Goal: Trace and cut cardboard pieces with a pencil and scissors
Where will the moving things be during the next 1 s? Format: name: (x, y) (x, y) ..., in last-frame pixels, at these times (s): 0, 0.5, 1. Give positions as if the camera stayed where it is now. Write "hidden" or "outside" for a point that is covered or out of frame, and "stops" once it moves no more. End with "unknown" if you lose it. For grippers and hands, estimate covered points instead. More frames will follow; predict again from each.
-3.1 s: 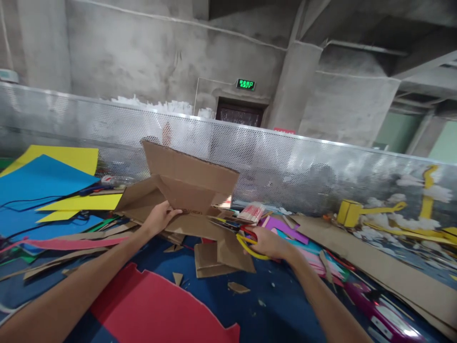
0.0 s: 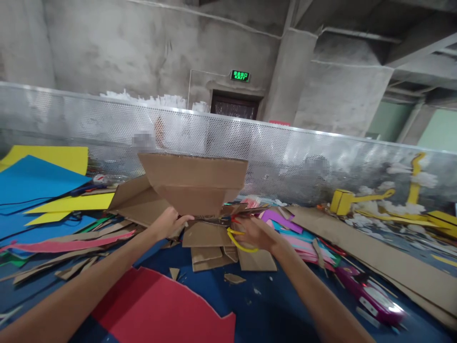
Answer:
large brown cardboard sheet: (193, 186) (188, 186) (200, 178)

